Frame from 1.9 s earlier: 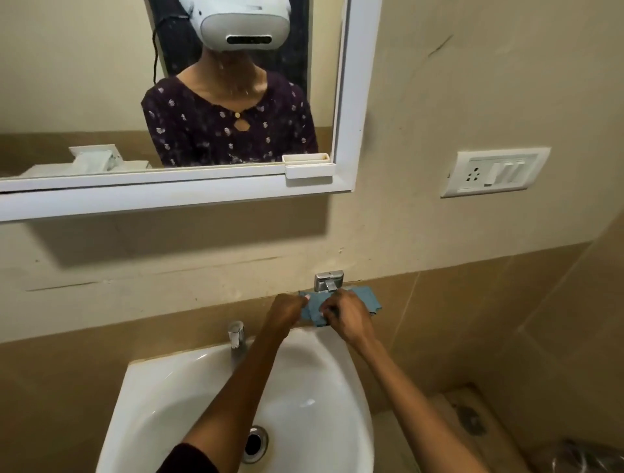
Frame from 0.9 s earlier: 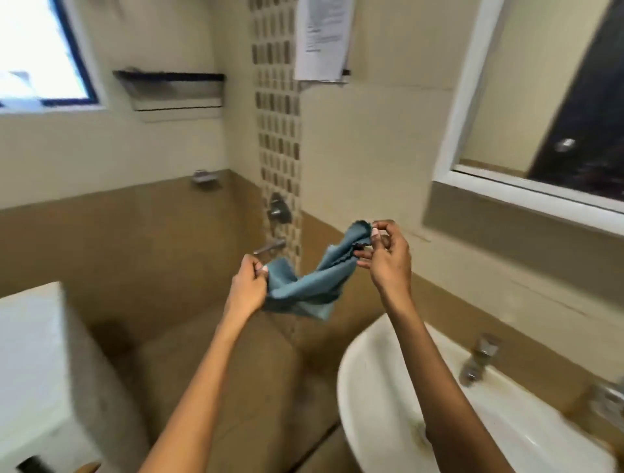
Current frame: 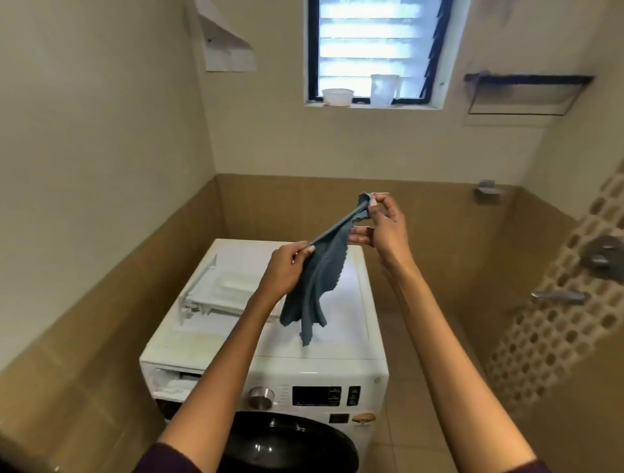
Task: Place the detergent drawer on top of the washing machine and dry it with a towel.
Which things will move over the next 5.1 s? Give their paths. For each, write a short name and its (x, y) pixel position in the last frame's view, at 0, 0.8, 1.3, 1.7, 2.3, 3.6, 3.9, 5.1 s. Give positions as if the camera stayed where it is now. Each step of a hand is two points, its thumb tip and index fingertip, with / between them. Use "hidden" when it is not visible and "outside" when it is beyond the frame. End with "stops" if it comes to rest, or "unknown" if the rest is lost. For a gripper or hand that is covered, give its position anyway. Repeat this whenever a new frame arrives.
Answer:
blue cloth towel: (322, 268) (262, 250) (263, 256) (235, 281) (247, 290) (246, 287) (235, 285) (211, 289)
white plastic detergent drawer: (234, 293) (234, 293) (230, 289) (245, 300) (238, 292) (238, 293) (242, 296) (243, 295)
left hand: (310, 246)/(316, 251) (277, 205)/(286, 212) (206, 255)/(196, 263) (212, 268)/(206, 290) (206, 263)/(200, 284) (210, 264)/(205, 289) stops
right hand: (371, 204)/(365, 202) (266, 232)/(263, 236) (274, 245)/(266, 243) (210, 286)/(219, 280) (218, 287)/(217, 285) (260, 284)/(256, 282) (201, 290)/(206, 290) (197, 297)/(199, 291)

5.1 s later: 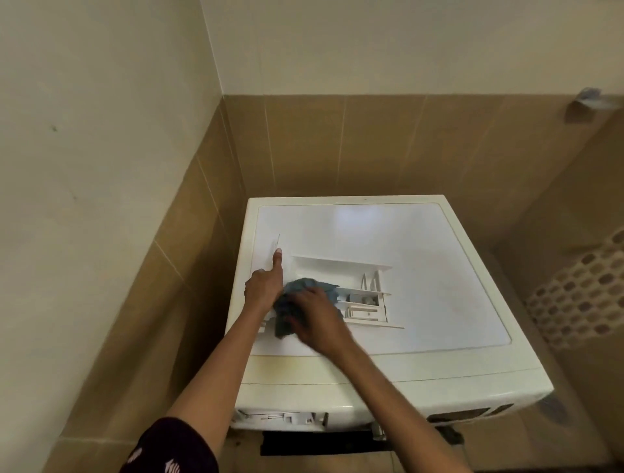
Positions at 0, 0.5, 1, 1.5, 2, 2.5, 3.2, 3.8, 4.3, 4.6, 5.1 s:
blue cloth towel: (300, 297) (362, 312) (354, 302) (334, 261) (337, 262) (340, 243) (401, 270) (399, 296) (319, 301) (380, 311) (327, 288)
left hand: (281, 252)/(277, 285) (281, 252)/(278, 287) (280, 252)/(278, 289) (281, 253)/(277, 286) (280, 253)/(277, 287) (280, 252)/(277, 289) (280, 253)/(271, 278) (278, 252)/(276, 286) (278, 251)/(277, 285) (277, 251)/(277, 288) (261, 264)/(269, 279)
right hand: (286, 315)/(282, 302) (300, 323)/(309, 319) (363, 304)/(346, 294) (307, 270)/(306, 267) (309, 269)/(316, 282) (346, 227)/(341, 228) (416, 267)/(403, 256) (407, 283)/(401, 274) (300, 312)/(286, 304) (396, 326)/(379, 317) (278, 280)/(270, 270)

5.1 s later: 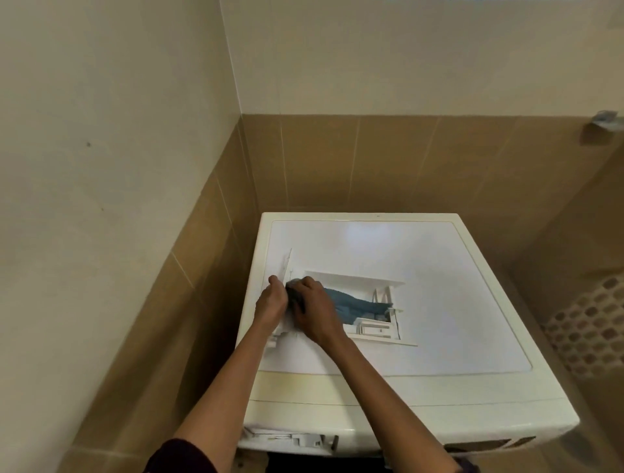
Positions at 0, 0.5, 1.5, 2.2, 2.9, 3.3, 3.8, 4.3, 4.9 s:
blue cloth towel: (339, 304) (342, 302) (358, 318) (382, 275) (371, 299) (378, 249) (363, 295) (402, 294) (387, 281)
left hand: (273, 278)/(281, 293) (277, 281)/(282, 291) (277, 280)/(278, 289) (278, 278)/(278, 287) (281, 280)/(285, 289) (279, 295)/(281, 282) (277, 260)/(268, 268) (279, 262)/(269, 256) (280, 267)/(271, 258)
right hand: (290, 295)/(283, 284) (311, 299)/(291, 291) (386, 340)/(356, 345) (390, 277)/(376, 268) (394, 297)/(383, 299) (378, 220)/(361, 208) (306, 288)/(303, 288) (375, 294)/(356, 295) (350, 284)/(330, 283)

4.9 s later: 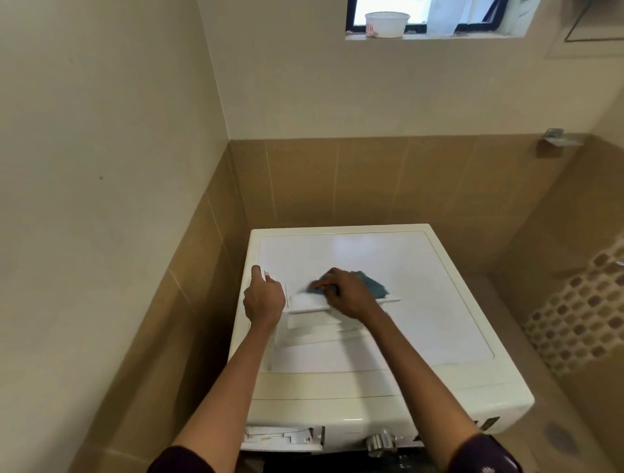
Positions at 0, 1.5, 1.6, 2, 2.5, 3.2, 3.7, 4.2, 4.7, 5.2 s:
blue cloth towel: (361, 285) (348, 292) (371, 290) (353, 303) (412, 286) (363, 324) (358, 324) (363, 324) (361, 325) (351, 314)
white plastic detergent drawer: (327, 316) (325, 317) (326, 315) (321, 319) (335, 306) (331, 324) (332, 326) stops
left hand: (267, 276)/(259, 270) (266, 276)/(261, 273) (266, 275)/(262, 272) (266, 273)/(260, 270) (275, 267)/(270, 260) (284, 318)/(287, 301) (291, 331)/(276, 303) (302, 306)/(267, 307) (306, 309)/(271, 287) (307, 309)/(273, 283)
right hand: (330, 289)/(312, 289) (354, 297)/(343, 297) (381, 294)/(369, 292) (306, 297)/(294, 288) (423, 290)/(407, 280) (332, 325)/(321, 320) (362, 329)/(347, 324) (372, 333)/(359, 326) (327, 323)/(311, 320) (354, 318)/(342, 313)

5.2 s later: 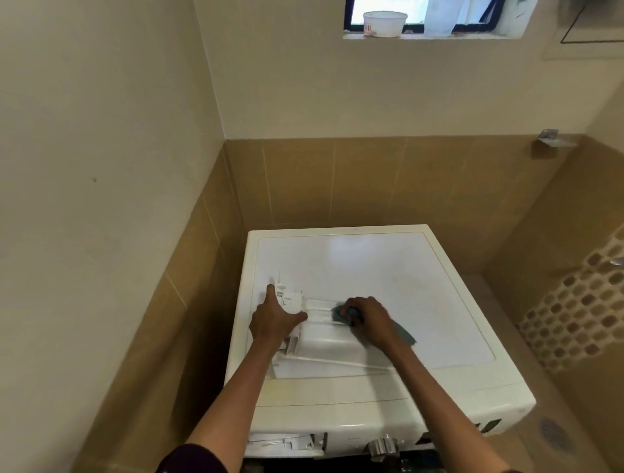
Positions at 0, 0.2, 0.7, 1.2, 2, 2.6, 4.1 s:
blue cloth towel: (353, 317) (358, 321) (391, 319) (358, 301) (361, 315) (369, 336) (406, 358)
right hand: (356, 321)/(344, 316) (319, 318)/(305, 315) (375, 301)/(366, 301) (365, 311)/(352, 300) (365, 323)/(354, 316) (362, 356)/(342, 345) (402, 335)/(392, 329)

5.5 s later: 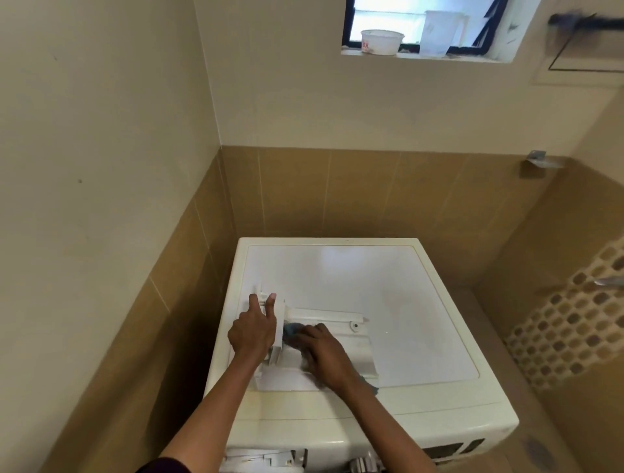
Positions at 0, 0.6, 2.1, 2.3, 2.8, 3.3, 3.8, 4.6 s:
blue cloth towel: (297, 335) (307, 346) (313, 353) (294, 337) (307, 328) (303, 319) (307, 318) (307, 342)
left hand: (271, 296)/(252, 294) (258, 295)/(252, 298) (261, 289)/(257, 298) (263, 290)/(256, 297) (282, 306)/(253, 297) (285, 309)/(252, 297) (261, 290)/(250, 295) (259, 296)/(257, 298)
right hand: (308, 349)/(287, 337) (329, 367)/(300, 357) (278, 334)/(270, 332) (285, 303)/(274, 301) (286, 298)/(270, 297) (289, 297)/(276, 298) (294, 292)/(282, 285) (279, 356)/(269, 349)

